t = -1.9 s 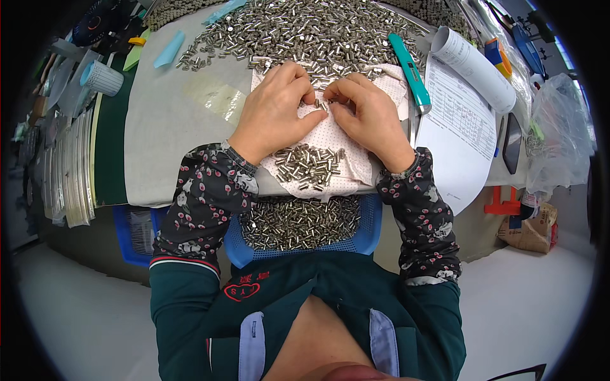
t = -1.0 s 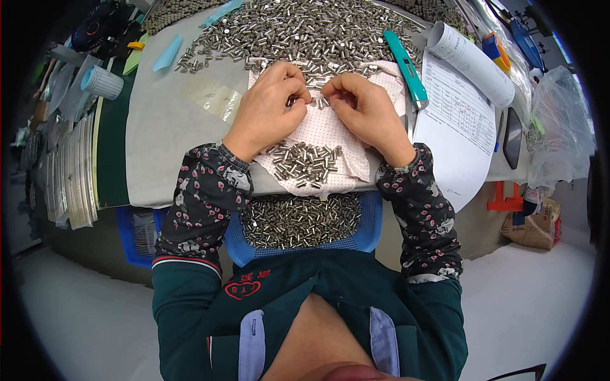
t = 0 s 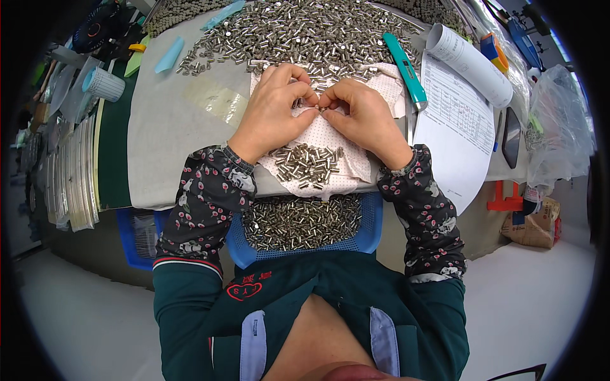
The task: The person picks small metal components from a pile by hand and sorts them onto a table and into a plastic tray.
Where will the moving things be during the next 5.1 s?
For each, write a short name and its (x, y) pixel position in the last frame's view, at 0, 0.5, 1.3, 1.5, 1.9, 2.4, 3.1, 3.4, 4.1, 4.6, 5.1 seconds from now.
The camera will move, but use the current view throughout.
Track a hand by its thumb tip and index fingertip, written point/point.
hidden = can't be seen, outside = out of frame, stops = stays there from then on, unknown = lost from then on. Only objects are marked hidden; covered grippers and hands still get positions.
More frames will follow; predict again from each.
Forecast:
teal utility knife: (406, 70) (409, 69) (359, 137) (355, 139) (351, 141) (345, 142) (383, 119) (394, 101) stops
small bunch of metal pins: (319, 109) (311, 106) (312, 107) (312, 108) (313, 106) (313, 106) (313, 107) (323, 139) hidden hidden hidden
left hand: (311, 110)/(306, 103) (308, 110)/(307, 101) (308, 111)/(305, 104) (307, 110)/(304, 104) (309, 109)/(303, 106) (308, 108)/(303, 105) (306, 110)/(304, 104) (314, 132)/(314, 122) (279, 108)/(279, 97) (272, 108)/(270, 99) (275, 104)/(272, 98)
right hand: (325, 112)/(325, 104) (393, 82)/(402, 65) (366, 163)/(365, 119) (363, 163)/(361, 120) (360, 167)/(357, 123) (355, 171)/(348, 124) (384, 145)/(384, 103) (392, 120)/(397, 85) (326, 95)/(327, 92) (302, 103)/(300, 96) (307, 100)/(304, 95)

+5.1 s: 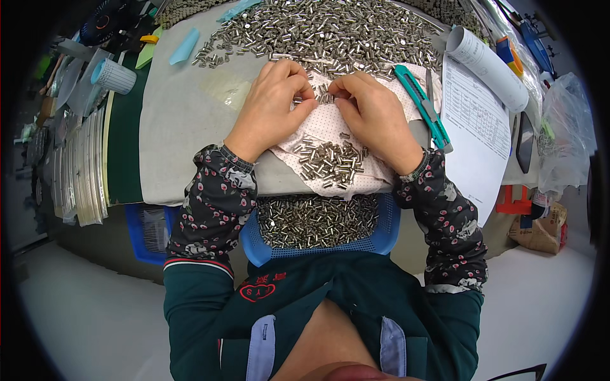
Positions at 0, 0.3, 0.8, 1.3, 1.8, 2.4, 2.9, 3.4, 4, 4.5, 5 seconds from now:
teal utility knife: (425, 107) (425, 107) (425, 107) (425, 107) (424, 105) (431, 104) (385, 141) (373, 138) (371, 138) (374, 138) (375, 149)
small bunch of metal pins: (323, 96) (325, 97) (326, 98) (327, 98) (333, 101) (343, 98) (346, 100) (349, 100) (349, 101) stops
left hand: (306, 100)/(302, 93) (307, 101)/(304, 94) (308, 100)/(305, 94) (308, 96)/(307, 88) (319, 104)/(338, 95) (338, 106)/(343, 93) (341, 107)/(343, 94) (343, 106)/(344, 95) (342, 108)/(348, 96) (343, 110)/(348, 101) (346, 107)/(344, 100)
right hand: (340, 98)/(336, 92) (346, 95)/(339, 88) (346, 95)/(339, 88) (347, 93)/(344, 88) (414, 110)/(416, 101) (429, 116)/(440, 102) (398, 161)/(398, 114) (389, 162)/(388, 114) (388, 161)/(384, 110) (396, 160)/(388, 111) (396, 176)/(395, 126)

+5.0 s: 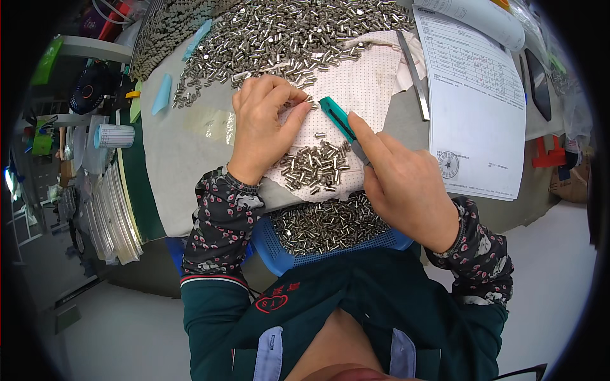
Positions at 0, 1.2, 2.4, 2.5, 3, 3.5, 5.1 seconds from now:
teal utility knife: (355, 141) (348, 144) (395, 85) stops
pink dotted cloth: (326, 120) (326, 120) (326, 120) (326, 120) (326, 120) (326, 120) (306, 145)
small bunch of metal pins: (311, 102) (311, 103) (301, 103) (296, 102) (292, 109) (295, 113) hidden
left hand: (305, 108)/(300, 100) (306, 113)/(299, 112) (293, 111)/(297, 98) (290, 110)/(289, 98) (288, 119)/(275, 120) (288, 120)/(280, 114) (274, 186)/(275, 174)
right hand: (378, 168)/(353, 113) (369, 172)/(345, 116) (310, 97)/(308, 91) (305, 97)/(305, 93) (296, 99)/(297, 94) (308, 110)/(305, 104) (322, 194)/(307, 192)

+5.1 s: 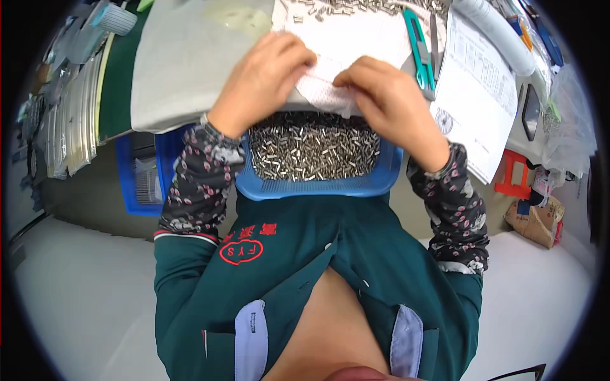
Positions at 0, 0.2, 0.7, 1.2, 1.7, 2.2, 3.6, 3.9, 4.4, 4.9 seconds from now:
pink dotted cloth: (341, 52) (339, 38) (320, 26) (337, 10) stops
small bunch of metal pins: hidden hidden hidden hidden (328, 19) (329, 31) (333, 32) stops
left hand: (302, 71)/(309, 60) (293, 91)/(298, 78) (278, 85)/(279, 72) (313, 6)/outside (316, 32)/(318, 12) (317, 38)/(320, 24) (327, 36)/(323, 28) (320, 36)/(318, 22) stops
right hand: (355, 87)/(342, 80) (347, 76)/(334, 65) (331, 100)/(318, 92) (350, 10)/outside (355, 35)/(351, 16) (337, 40)/(340, 30) (349, 39)/(348, 32) (348, 39)/(347, 30) (346, 40)/(351, 34) (356, 37)/(351, 25)

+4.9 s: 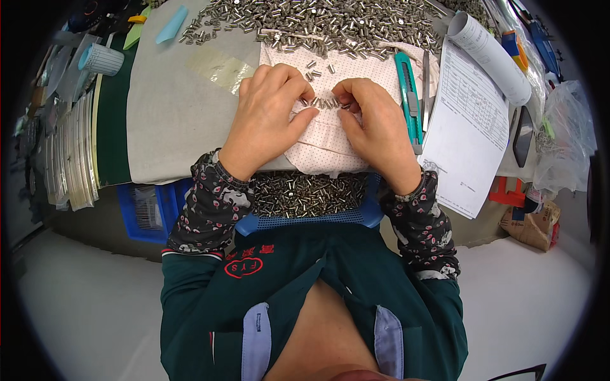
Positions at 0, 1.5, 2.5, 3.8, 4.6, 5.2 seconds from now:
small bunch of metal pins: hidden hidden hidden (305, 71) (304, 82) (314, 94)
left hand: (306, 108)/(305, 97) (296, 103)/(298, 99) (310, 110)/(309, 103) (263, 101)/(261, 92) (296, 89)/(298, 77) (300, 98)/(307, 90)
right hand: (346, 109)/(341, 97) (348, 99)/(345, 89) (323, 114)/(328, 101) (331, 126)/(331, 119) (313, 88)/(314, 75) (324, 102)/(325, 89)

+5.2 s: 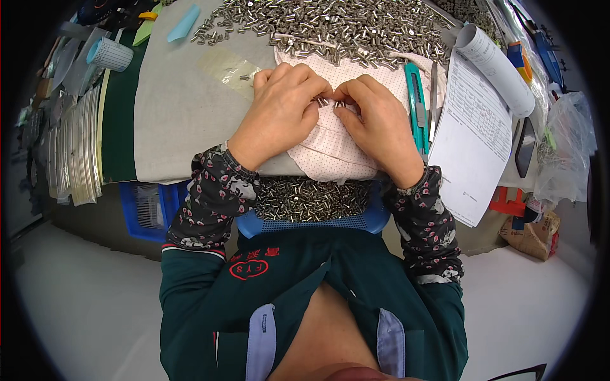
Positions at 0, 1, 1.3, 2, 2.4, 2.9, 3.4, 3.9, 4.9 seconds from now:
left hand: (316, 105)/(324, 97) (314, 107)/(315, 97) (305, 106)/(305, 97) (304, 106)/(306, 102) (309, 104)/(313, 97) (311, 105)/(315, 96) (317, 114)/(318, 105) (318, 114)/(318, 106) (308, 153)/(318, 137)
right hand: (340, 110)/(341, 98) (336, 112)/(343, 97) (330, 110)/(333, 96) (352, 99)/(345, 92) (351, 101)/(345, 95) (341, 105)/(338, 98) (332, 116)/(332, 106) (331, 117)/(334, 109) (338, 149)/(339, 135)

